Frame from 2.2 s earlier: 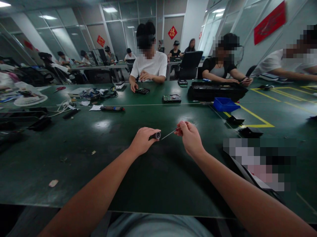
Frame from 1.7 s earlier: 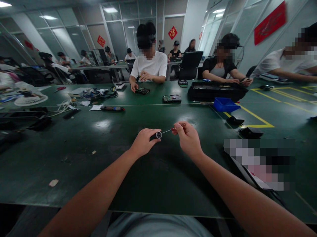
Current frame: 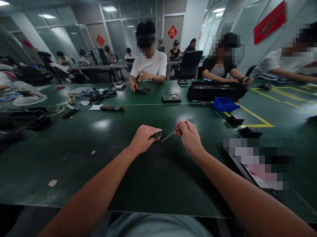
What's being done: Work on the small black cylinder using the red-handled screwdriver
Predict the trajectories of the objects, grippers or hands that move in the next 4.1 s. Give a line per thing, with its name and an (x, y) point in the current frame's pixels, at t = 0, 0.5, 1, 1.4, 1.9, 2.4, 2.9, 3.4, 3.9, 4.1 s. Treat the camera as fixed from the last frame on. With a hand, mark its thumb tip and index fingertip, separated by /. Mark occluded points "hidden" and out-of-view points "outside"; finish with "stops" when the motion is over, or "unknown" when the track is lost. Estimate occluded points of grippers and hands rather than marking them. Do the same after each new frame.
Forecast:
small black cylinder with silver rim: (156, 136) (156, 134) (155, 135) (155, 135) (154, 134) (154, 136) (154, 132) (169, 144) (164, 137) (142, 130)
red-handled screwdriver: (175, 131) (173, 129) (171, 131) (171, 132) (170, 129) (173, 129) (180, 122) stops
left hand: (158, 138)/(162, 131) (159, 138)/(160, 130) (158, 139)/(160, 130) (158, 139)/(160, 130) (157, 137)/(159, 129) (157, 139)/(159, 133) (161, 135)/(158, 130) (172, 147)/(174, 144) (171, 138)/(173, 138) (145, 120)/(147, 120)
right hand: (179, 120)/(177, 127) (178, 123)/(174, 125) (173, 127)/(171, 129) (175, 126)/(171, 128) (176, 123)/(173, 126) (180, 120)/(177, 126) (190, 117)/(184, 120) stops

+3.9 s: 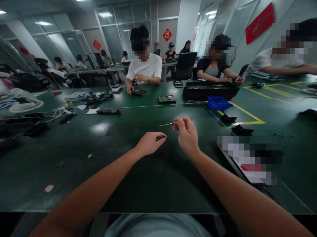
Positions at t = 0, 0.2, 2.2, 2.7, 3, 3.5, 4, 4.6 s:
small black cylinder with silver rim: (159, 138) (137, 132) hidden hidden hidden (98, 124) (143, 129) (150, 136)
red-handled screwdriver: (172, 123) (172, 123) (172, 124) (171, 124) (171, 124) (172, 125) (171, 125) (168, 129)
left hand: (165, 139)/(168, 139) (139, 122)/(141, 122) unknown

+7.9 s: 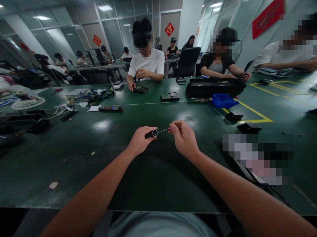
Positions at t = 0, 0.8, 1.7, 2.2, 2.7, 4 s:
small black cylinder with silver rim: (152, 134) (152, 136) (146, 130) (157, 156) (146, 137) hidden
left hand: (155, 137)/(158, 128) (155, 139)/(157, 131) (153, 130)/(153, 130) (161, 167)/(164, 159) (155, 140)/(158, 135) unknown

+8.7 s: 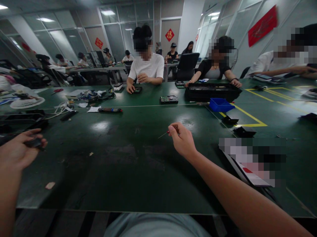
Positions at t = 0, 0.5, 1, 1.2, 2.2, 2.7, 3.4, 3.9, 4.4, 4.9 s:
small black cylinder with silver rim: hidden (131, 128) (155, 139) (153, 137) (153, 137) (153, 137) (153, 138) (152, 136) stops
right hand: (170, 127)/(169, 130) (171, 125)/(170, 128) (172, 125)/(171, 131) (173, 126)/(170, 127) (165, 130)/(170, 136) (167, 130)/(165, 132) (175, 122)/(172, 127) (170, 126)/(170, 129) (165, 129)/(168, 131) (165, 132)/(164, 134)

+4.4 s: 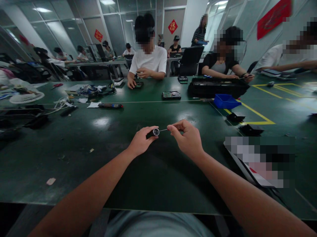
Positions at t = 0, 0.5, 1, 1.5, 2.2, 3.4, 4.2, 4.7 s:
right hand: (168, 126)/(171, 129) (168, 129)/(166, 132) (171, 127)/(168, 131) (176, 119)/(174, 124) (174, 121)/(172, 125) (171, 126)/(168, 128) (177, 119)/(174, 123) (170, 123)/(171, 130)

